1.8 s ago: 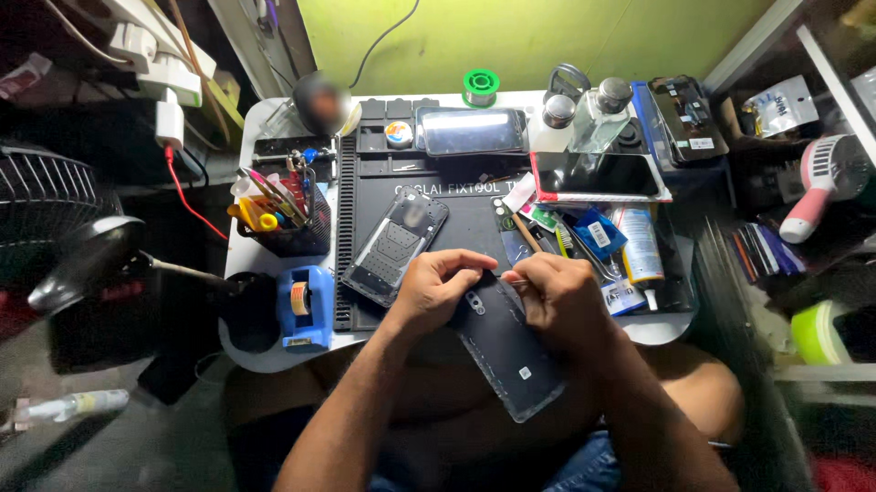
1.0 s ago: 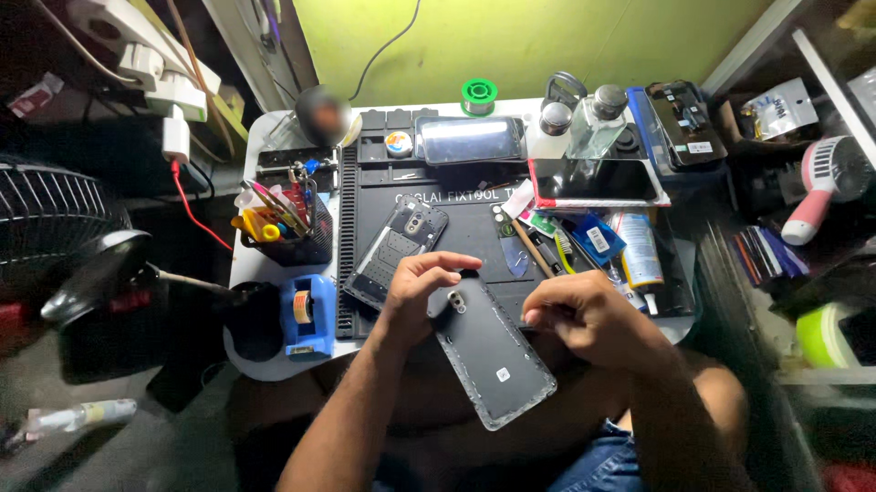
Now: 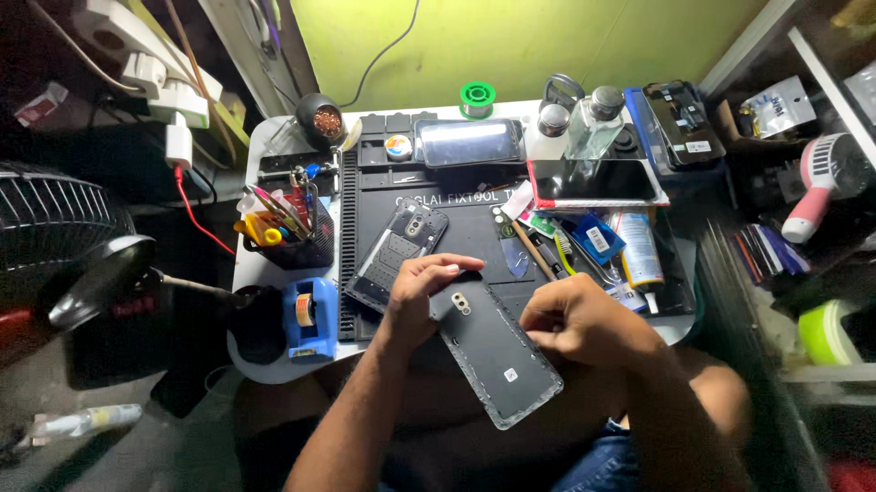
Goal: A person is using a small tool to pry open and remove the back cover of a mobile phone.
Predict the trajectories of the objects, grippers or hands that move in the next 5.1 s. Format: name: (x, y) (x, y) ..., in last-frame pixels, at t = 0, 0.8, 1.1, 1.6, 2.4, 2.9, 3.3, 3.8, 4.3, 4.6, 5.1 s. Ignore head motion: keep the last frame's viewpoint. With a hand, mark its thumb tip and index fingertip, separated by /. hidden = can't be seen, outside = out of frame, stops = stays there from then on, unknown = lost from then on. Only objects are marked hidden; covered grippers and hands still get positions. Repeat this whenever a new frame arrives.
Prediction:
thin metal pry tool: (528, 329) (527, 285) (524, 285) (505, 289) (520, 282) (506, 293) (518, 285) (506, 286) (507, 289) (508, 289) (516, 286)
left hand: (455, 270)/(478, 259) (490, 294)/(500, 269) (480, 293)/(494, 270) (485, 285)/(496, 268) (481, 286)/(496, 273) stops
right hand: (530, 339)/(530, 343) (491, 298)/(499, 300) (489, 293)/(503, 298) (492, 288)/(501, 302) (488, 299)/(502, 306) (500, 293)/(505, 306) (494, 292)/(501, 303) (501, 292)/(508, 307) (498, 295)/(505, 305) (500, 292)/(507, 305) (491, 297)/(508, 305)

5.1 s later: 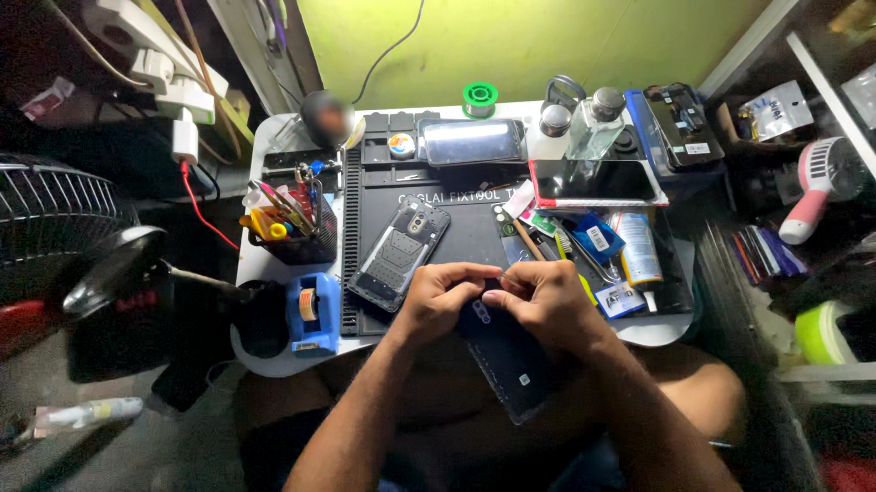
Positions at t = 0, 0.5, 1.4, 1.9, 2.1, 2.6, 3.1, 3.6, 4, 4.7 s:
left hand: (481, 285)/(498, 271) (483, 286)/(499, 271) (481, 288)/(498, 269) (479, 289)/(497, 273) (471, 288)/(494, 272) (469, 292)/(495, 273) stops
right hand: (492, 293)/(509, 301) (499, 291)/(504, 299) (498, 294)/(508, 300) (497, 288)/(510, 303) (501, 281)/(512, 300) (495, 290)/(508, 301) (521, 280)/(530, 305) (503, 275)/(510, 298) (492, 288)/(500, 297) (515, 312)/(523, 328)

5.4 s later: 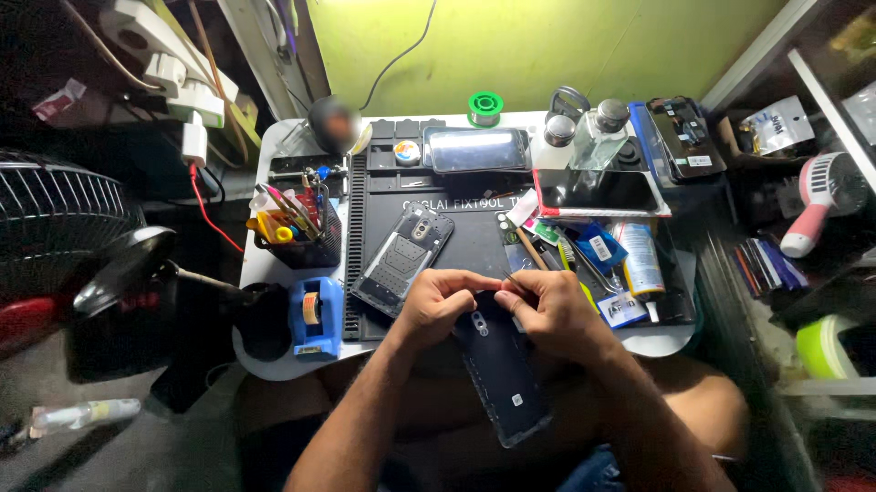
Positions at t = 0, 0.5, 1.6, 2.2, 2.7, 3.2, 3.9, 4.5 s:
right hand: (504, 295)/(506, 306) (490, 295)/(506, 301) (503, 288)/(506, 301) (496, 296)/(512, 309) (499, 291)/(507, 309) (510, 302)/(500, 307) (519, 303)/(513, 294) (494, 303)/(503, 304)

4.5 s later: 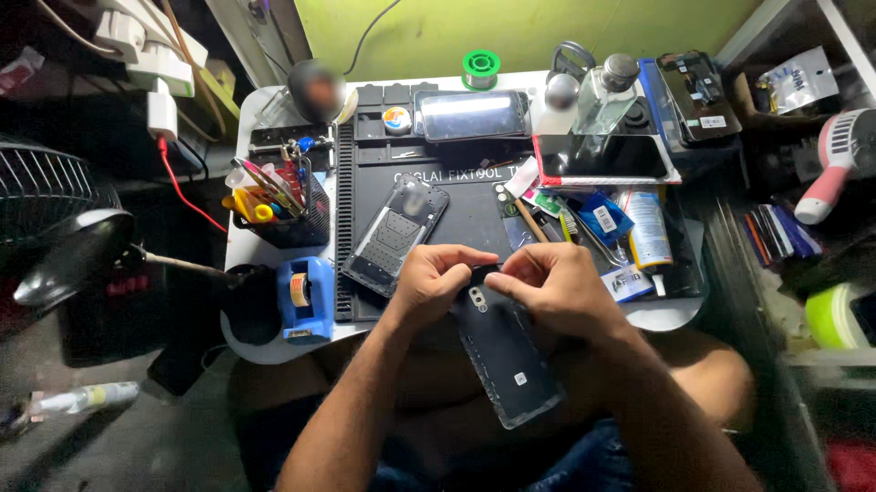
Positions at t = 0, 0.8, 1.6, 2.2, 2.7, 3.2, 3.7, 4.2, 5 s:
black phone back cover: (502, 346) (504, 346) (506, 343) (506, 334) (509, 335) (508, 332) (514, 305) (508, 249) (463, 261)
thin metal pry tool: (505, 269) (524, 266) (508, 263) (540, 248) (506, 270) (511, 263) (556, 242) (581, 214) (545, 271)
left hand: (463, 277)/(494, 257) (466, 274)/(494, 257) (463, 272)/(492, 258) (461, 270)/(490, 246) (462, 272)/(490, 250) (461, 269)/(489, 247) (472, 264)/(472, 222) (466, 277)/(463, 269) (476, 266)/(480, 218)
right hand: (491, 280)/(500, 281) (507, 274)/(509, 292) (510, 260)/(519, 287) (524, 249)/(521, 253) (499, 275)/(505, 283) (513, 256)/(523, 274) (539, 250)/(522, 232) (542, 229)/(560, 200) (538, 279)/(518, 255)

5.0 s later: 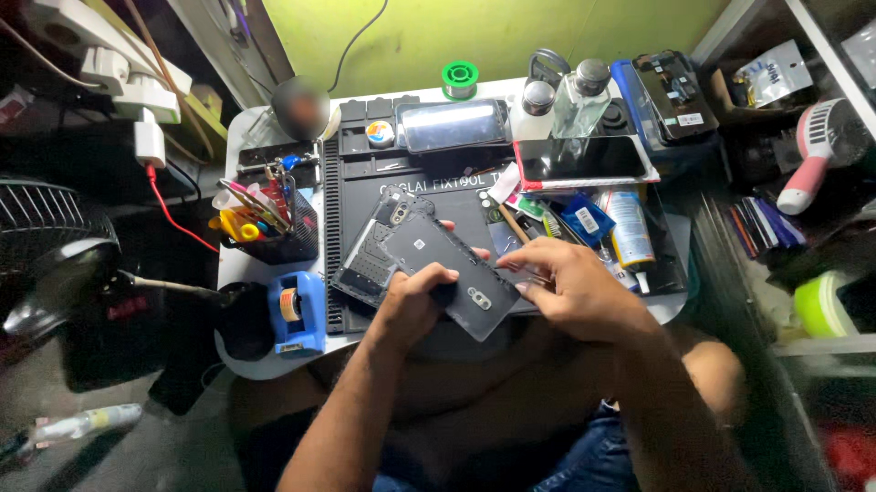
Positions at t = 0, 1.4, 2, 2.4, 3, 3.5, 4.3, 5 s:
black phone back cover: (446, 269) (441, 275) (440, 276) (440, 275) (449, 283) stops
thin metal pry tool: (526, 275) (524, 274) (515, 273) (511, 263) (501, 279) (500, 305) (496, 309) (507, 296)
left hand: (458, 274)/(461, 227) (477, 295)/(444, 246) (478, 302)/(445, 246) (479, 303)/(451, 245) (468, 304)/(453, 245) (463, 283)/(462, 261) (451, 275)/(450, 247) (442, 269)/(448, 240)
right hand: (519, 283)/(499, 260) (516, 268)/(516, 268) (507, 268)/(506, 272) (514, 267)/(511, 266) (493, 277)/(501, 293) (496, 294)/(507, 303) (495, 297)/(503, 306) (499, 283)/(501, 299)

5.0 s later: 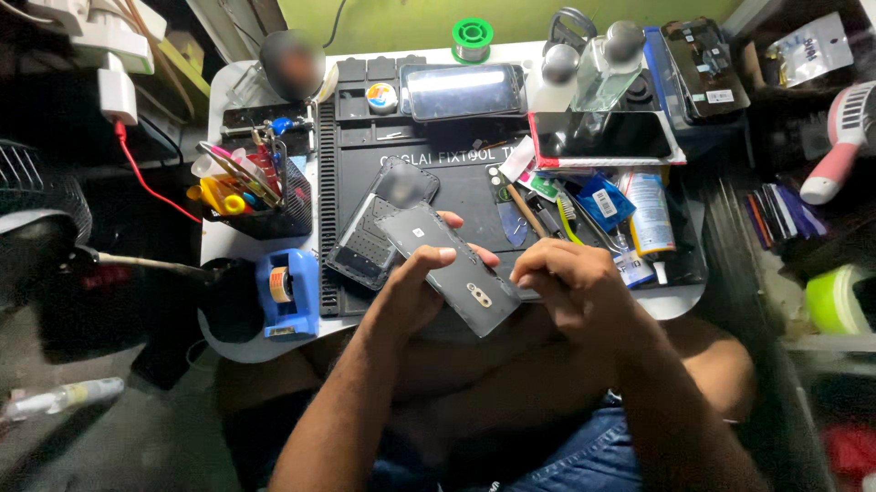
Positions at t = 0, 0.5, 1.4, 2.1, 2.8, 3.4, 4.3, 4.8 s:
black phone back cover: (449, 267) (440, 257) (445, 255) (449, 258) (446, 257) (444, 257) (450, 234) (453, 229)
thin metal pry tool: (523, 286) (545, 305) (515, 238) (506, 245) (501, 242) (499, 241) (533, 252) (520, 259)
left hand: (450, 251)/(455, 219) (440, 242)/(442, 207) (490, 271)/(445, 208) (503, 283)/(455, 221) (482, 276)/(441, 221) (478, 277)/(437, 216) (475, 241)/(462, 235) (469, 220)/(460, 220)
right hand: (515, 271)/(516, 288) (515, 322)/(527, 318) (541, 252)/(516, 243) (531, 266)/(512, 257) (520, 263)/(502, 254) (516, 256)/(500, 251) (530, 256)/(525, 246) (530, 266)/(527, 261)

